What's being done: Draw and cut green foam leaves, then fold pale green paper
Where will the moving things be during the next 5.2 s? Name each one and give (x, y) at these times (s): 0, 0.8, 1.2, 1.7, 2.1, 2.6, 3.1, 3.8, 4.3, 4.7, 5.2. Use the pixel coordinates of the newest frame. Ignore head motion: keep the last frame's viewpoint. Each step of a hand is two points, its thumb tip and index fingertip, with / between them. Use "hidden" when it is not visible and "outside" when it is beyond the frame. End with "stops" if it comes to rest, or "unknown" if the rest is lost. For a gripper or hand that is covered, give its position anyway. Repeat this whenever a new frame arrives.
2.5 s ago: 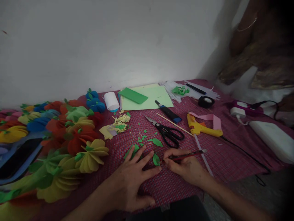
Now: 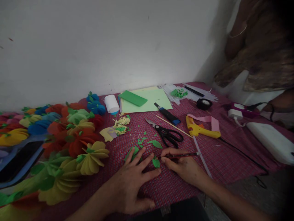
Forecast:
red pencil: (179, 155) (205, 159) (220, 180) (200, 172) (189, 169) (187, 169) (174, 181) (189, 171) (187, 174) (197, 197) (184, 203)
green foam leaf: (156, 163) (157, 164) (157, 164) (157, 164) (157, 164) (157, 164) (156, 165) (162, 159) (159, 170) (162, 178) (161, 173)
left hand: (152, 209)/(162, 172) (141, 166)/(146, 163) (144, 164)/(145, 164) (152, 155)/(157, 149) (155, 162)/(161, 155) (154, 162)/(160, 158) (151, 160)/(156, 155) (149, 158)/(160, 152) (163, 166)/(160, 158) (162, 172)/(162, 164) (159, 165)/(165, 159)
right hand: (163, 158)/(162, 160) (182, 148)/(176, 144) (193, 167)/(186, 162) (181, 158)/(173, 154) (173, 160)/(167, 155) (172, 161)/(166, 157) (163, 174)/(158, 168) (167, 164)/(168, 162) (162, 170)/(165, 163) (172, 185)/(175, 186) (178, 191)/(172, 195)

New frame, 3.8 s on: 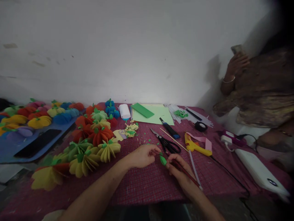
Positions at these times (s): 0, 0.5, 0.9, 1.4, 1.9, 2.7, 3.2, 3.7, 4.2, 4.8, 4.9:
red pencil: (184, 171) (182, 172) (188, 193) (177, 197) (179, 197) (181, 162) (180, 163) stops
green foam leaf: (163, 160) (160, 168) (161, 176) (161, 173) (162, 171) stops
left hand: (153, 158)/(162, 155) (164, 163)/(162, 158) (162, 171)/(162, 165) (159, 166)/(165, 162) (154, 180)/(164, 173) (159, 211)/(166, 177) unknown
right hand: (167, 164)/(168, 163) (163, 167)/(166, 163) (169, 182)/(171, 182) (173, 188)/(168, 190) (172, 186)/(166, 184) (168, 164)/(166, 165) (167, 164)/(165, 165) (166, 164)/(164, 165) (166, 164)/(164, 165) (168, 166)/(166, 168) (167, 166)/(166, 169)

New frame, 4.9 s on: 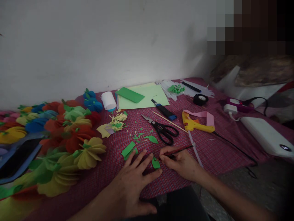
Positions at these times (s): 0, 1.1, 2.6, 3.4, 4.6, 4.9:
red pencil: (176, 152) (175, 151) (178, 154) (181, 153) (181, 155) (181, 156)
left hand: (154, 217)/(162, 171) (146, 208)/(164, 178) unknown
right hand: (163, 158)/(162, 161) (164, 161)/(165, 166) (162, 159)/(161, 161) (164, 160)/(163, 163) (166, 162)/(164, 164) (166, 165)/(166, 166)

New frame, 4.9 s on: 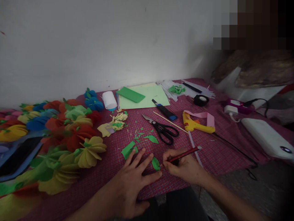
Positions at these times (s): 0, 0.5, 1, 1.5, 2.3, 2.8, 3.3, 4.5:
red pencil: (181, 156) (183, 154) (183, 153) (178, 156) (179, 156) (182, 154) (180, 157) (199, 151)
right hand: (166, 165)/(165, 166) (166, 162)/(166, 163) (166, 156)/(165, 158) (162, 159)/(159, 161) (163, 160)/(160, 163) (165, 159)/(164, 162) (164, 163)/(161, 165) (181, 142)/(174, 140)

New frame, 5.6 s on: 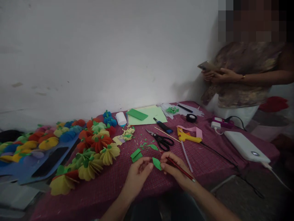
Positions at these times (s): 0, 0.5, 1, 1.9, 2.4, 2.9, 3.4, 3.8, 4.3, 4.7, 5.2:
red pencil: (180, 169) (175, 166) (159, 146) (153, 156) (167, 142) (159, 142) (155, 139) (143, 134) (141, 137) stops
green foam leaf: (157, 163) (159, 159) (153, 143) (152, 143) (151, 142) (146, 135) stops
green foam leaf: (154, 147) (154, 147) (154, 147) (153, 146) (153, 145) (147, 136) (145, 135) stops
small green foam rectangle: (136, 153) (136, 153) (136, 153) (136, 153) (136, 153) (136, 153) (136, 153) (136, 152) (138, 148) (139, 149) (142, 141)
left hand: (151, 163)/(153, 161) (139, 152)/(141, 151) (137, 150)/(140, 150) (137, 151)/(140, 150) (137, 152)/(140, 151) (134, 151)/(137, 151) (130, 150)/(133, 147) (138, 155)/(137, 154) (134, 150)/(137, 151) (135, 150)/(136, 144) (135, 155)/(138, 154)
right hand: (162, 164)/(162, 161) (161, 160)/(162, 157) (156, 144)/(154, 143) (156, 146)/(152, 147) (154, 142)/(155, 141) (148, 135)/(147, 134) (153, 130)/(152, 133) (141, 138)/(146, 138) (144, 145)/(141, 144) (143, 147)/(142, 151) (146, 139)/(146, 144)

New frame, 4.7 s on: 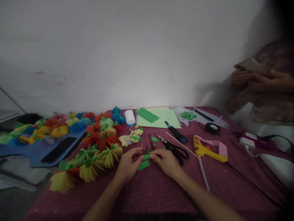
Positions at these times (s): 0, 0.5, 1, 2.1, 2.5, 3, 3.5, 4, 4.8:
small green foam rectangle: (147, 157) (151, 148) (147, 158) (148, 160) (148, 159) (148, 159) (150, 162) (150, 162) (148, 166)
left hand: (142, 157)/(144, 150) (141, 162)/(144, 162) (148, 161)/(146, 162) (146, 160)/(146, 161) (146, 160)/(146, 160) (142, 160)/(142, 160) (150, 162)/(148, 165) (150, 161)/(149, 165) (149, 160)/(153, 169)
right hand: (151, 155)/(149, 160) (156, 147)/(155, 153) (149, 159)/(150, 161) (152, 158)/(151, 157) (153, 158)/(151, 157) (152, 158)/(152, 158) (152, 160)/(150, 154) (151, 158)/(152, 163) (151, 159)/(154, 164)

